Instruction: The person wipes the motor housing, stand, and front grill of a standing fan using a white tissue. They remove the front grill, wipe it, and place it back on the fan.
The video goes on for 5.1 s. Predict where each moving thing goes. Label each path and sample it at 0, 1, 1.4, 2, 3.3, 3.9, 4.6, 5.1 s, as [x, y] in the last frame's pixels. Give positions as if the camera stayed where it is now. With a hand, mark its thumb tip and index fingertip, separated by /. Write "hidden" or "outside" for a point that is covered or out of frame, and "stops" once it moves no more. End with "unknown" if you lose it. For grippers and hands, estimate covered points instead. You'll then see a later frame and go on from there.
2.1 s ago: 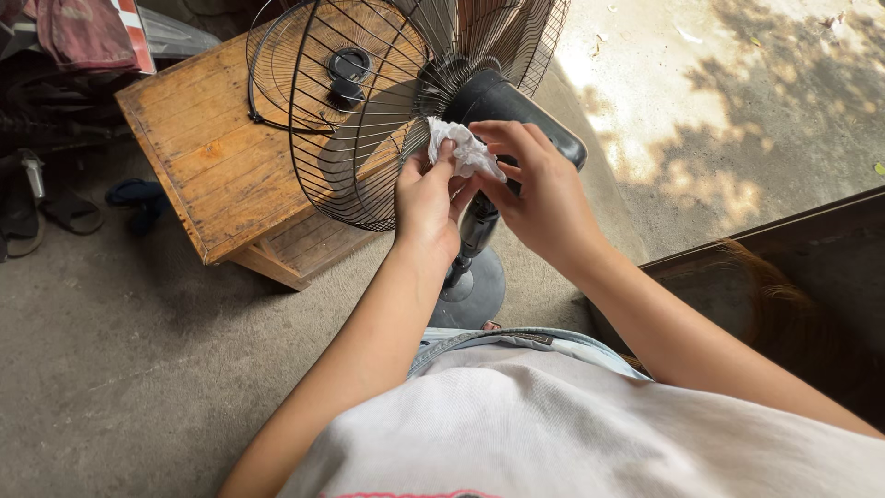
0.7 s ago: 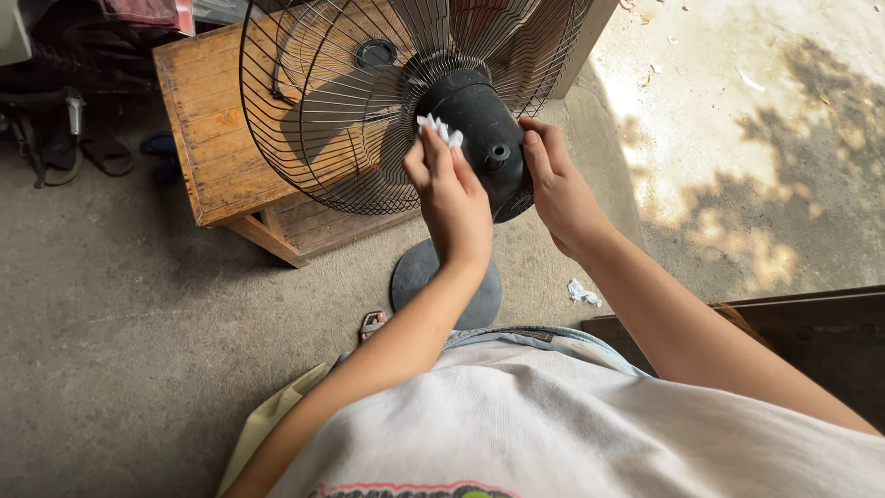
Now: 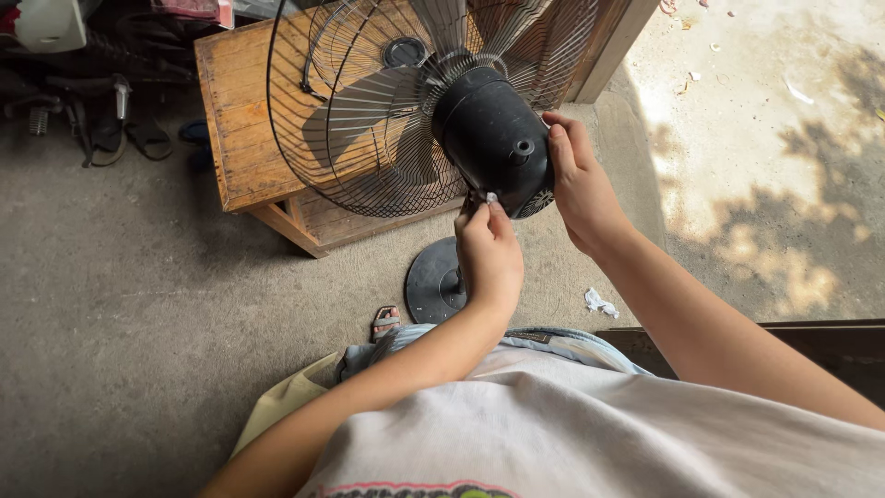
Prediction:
crumpled white tissue: [489, 198] [508, 98] [498, 87] hidden hidden [491, 115] [508, 149] [518, 144]
left hand: [498, 202]/[501, 214] [503, 120]/[537, 101] [486, 122]/[503, 80] [474, 197]/[473, 190] [467, 187]/[456, 169] [463, 149]/[492, 104] [516, 191]/[510, 149] [513, 190]/[531, 147]
right hand: [557, 130]/[539, 121] [553, 149]/[534, 139] [547, 146]/[532, 133] [560, 141]/[540, 131] [557, 145]/[537, 133] [551, 152]/[532, 139] stops

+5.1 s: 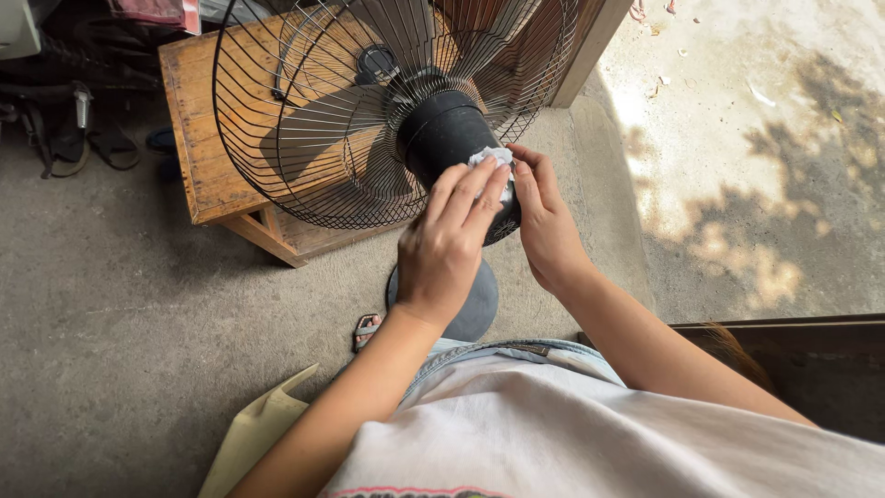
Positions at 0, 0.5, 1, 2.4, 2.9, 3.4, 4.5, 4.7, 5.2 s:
crumpled white tissue: [492, 163] [456, 183] [463, 195] [550, 225] [540, 178] [566, 162] [498, 98] [530, 130] [510, 102]
black standing fan: [456, 155] [459, 158] [455, 158] [471, 153] [489, 156] [506, 147] [493, 133] stops
left hand: [489, 209]/[504, 167] [463, 200]/[445, 172] [483, 203]/[462, 183] [532, 207]/[556, 221] [514, 172]/[529, 151] [537, 200]/[524, 170] [517, 186]/[514, 157] [517, 185]/[511, 160] [514, 188]/[511, 165]
right hand: [523, 168]/[505, 153] [523, 168]/[505, 152] [520, 168]/[502, 154] [539, 229]/[538, 204] [533, 180]/[552, 167] [572, 165]/[575, 162] [515, 100]/[514, 78] [536, 139]/[539, 137] [525, 108]/[513, 81]

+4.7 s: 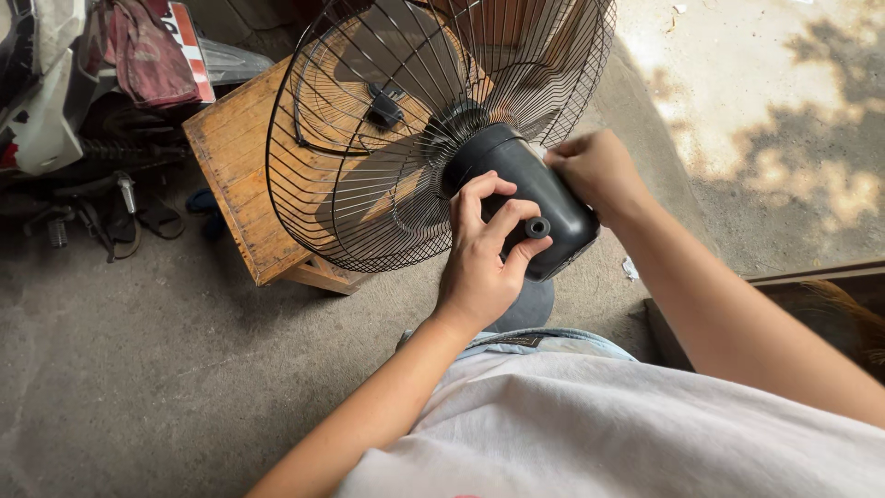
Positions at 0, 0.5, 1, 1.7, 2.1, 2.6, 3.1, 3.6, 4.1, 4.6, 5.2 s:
crumpled white tissue: [541, 152] [516, 143] [568, 185] [585, 238] [568, 258] [586, 246] [535, 267] [526, 286] [537, 210] [563, 194] [512, 139]
black standing fan: [509, 191] [507, 188] [510, 190] [511, 192] [504, 197] [507, 206] [492, 200] [488, 202] [489, 200] [492, 193] [501, 192]
left hand: [546, 236]/[534, 214] [544, 241]/[536, 220] [541, 238]/[533, 217] [537, 235]/[529, 212] [536, 229]/[524, 210] [538, 238]/[528, 220] [522, 230]/[512, 213] [521, 231]/[511, 214] [525, 237]/[517, 218] [532, 205]/[507, 208] [540, 211]/[522, 219]
right hand: [550, 161]/[552, 156] [534, 145]/[515, 123] [570, 188]/[560, 175] [583, 226]/[574, 210] [566, 267]/[573, 247] [579, 264]/[602, 235] [539, 287]/[545, 256] [544, 286]/[530, 274] [553, 228]/[547, 198] [565, 201]/[561, 201] [526, 152]/[526, 143]

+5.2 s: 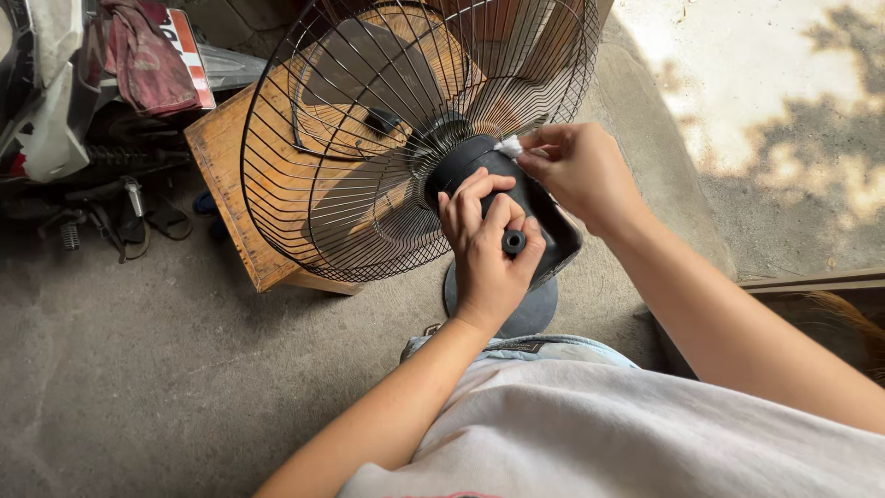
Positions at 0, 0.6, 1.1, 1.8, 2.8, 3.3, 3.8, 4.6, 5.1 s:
crumpled white tissue: [509, 147] [519, 140] [485, 136] hidden hidden [558, 263] [486, 244] [491, 253] [511, 266]
black standing fan: [495, 202] [501, 201] [503, 205] [504, 201] [497, 211] [477, 219] [495, 179] [515, 185] [509, 188]
left hand: [533, 222]/[515, 229] [542, 224]/[525, 225] [544, 222]/[529, 223] [543, 222]/[528, 220] [539, 224]/[517, 226] [500, 256]/[453, 201] [426, 205]/[457, 199] [431, 202]/[464, 198] [424, 206]/[454, 198]
right hand: [522, 160]/[523, 150] [520, 152]/[518, 137] [508, 136]/[492, 126] [559, 236]/[544, 217] [562, 224]/[545, 214] [555, 273]/[562, 258] [489, 290]/[443, 265] [503, 298]/[482, 278] [523, 312]/[492, 297]

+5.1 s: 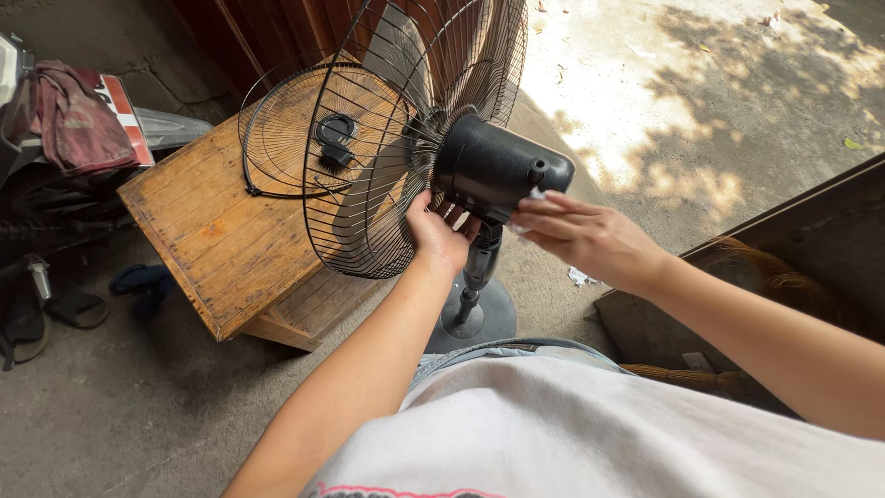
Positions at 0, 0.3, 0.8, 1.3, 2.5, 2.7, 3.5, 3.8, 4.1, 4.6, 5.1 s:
crumpled white tissue: [531, 205] [588, 160] [553, 173] [563, 175] [577, 208] [590, 188] [584, 250] [555, 282] [563, 269] [569, 263] [540, 267]
black standing fan: [498, 166] [499, 171] [491, 171] [488, 163] [502, 172] [502, 182] [514, 208] [507, 198] [506, 201] [508, 206] [506, 213]
left hand: [425, 192]/[448, 185] [430, 185]/[454, 180] [521, 154]/[516, 188] [512, 157]/[520, 174] [508, 175]/[529, 201] [502, 191]/[521, 212] [521, 266]/[480, 239] [524, 261]/[478, 229] [523, 265]/[480, 232] [521, 273]/[479, 234] [506, 277]/[491, 236]
right hand: [547, 244]/[519, 236] [595, 173]/[593, 154] [566, 190]/[568, 168] [562, 192]/[564, 181] [573, 221]/[576, 216] [587, 195]/[587, 197] [579, 256]/[576, 260] [548, 289]/[550, 288] [555, 276]/[558, 269] [565, 268]/[562, 265] [543, 271]/[546, 263]

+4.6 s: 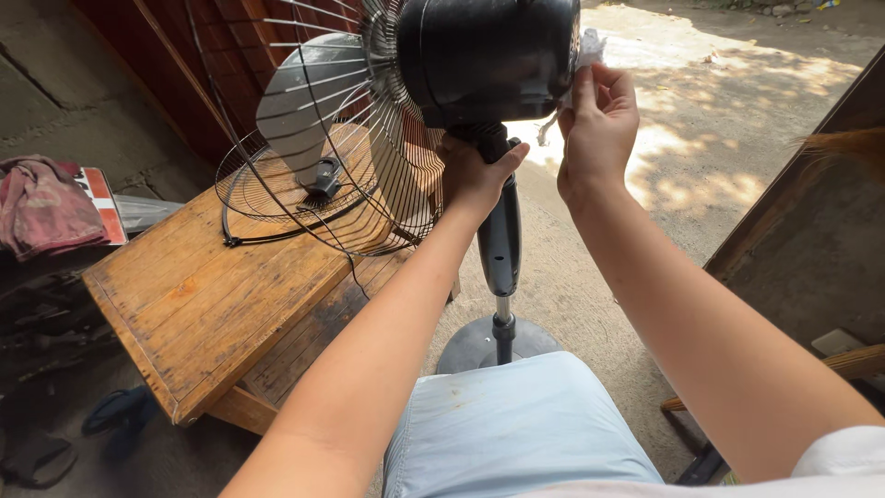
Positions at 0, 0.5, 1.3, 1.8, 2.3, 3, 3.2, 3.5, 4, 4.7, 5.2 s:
crumpled white tissue: [586, 58] [551, 117] [489, 164] [417, 133] [481, 157] [496, 193] [504, 187] [536, 180] [521, 182] [530, 213] [520, 198]
black standing fan: [484, 58] [483, 56] [484, 71] [484, 66] [500, 81] [494, 112] stops
left hand: [529, 149]/[462, 138] [510, 149]/[477, 130] [486, 168]/[469, 144] [490, 169]/[478, 147] [486, 192]/[488, 180] [480, 204]/[481, 182] [495, 197]/[489, 195] [506, 191]/[479, 168] [505, 192]/[490, 166] stops
right hand: [583, 69]/[578, 72] [557, 117]/[556, 108] [498, 171]/[497, 166] [433, 149]/[425, 131] [504, 163]/[479, 151] [504, 213]/[493, 194] [516, 207]/[513, 187] [529, 187]/[532, 161] [523, 184]/[524, 182] [531, 205]/[525, 209] [522, 196]/[523, 194]

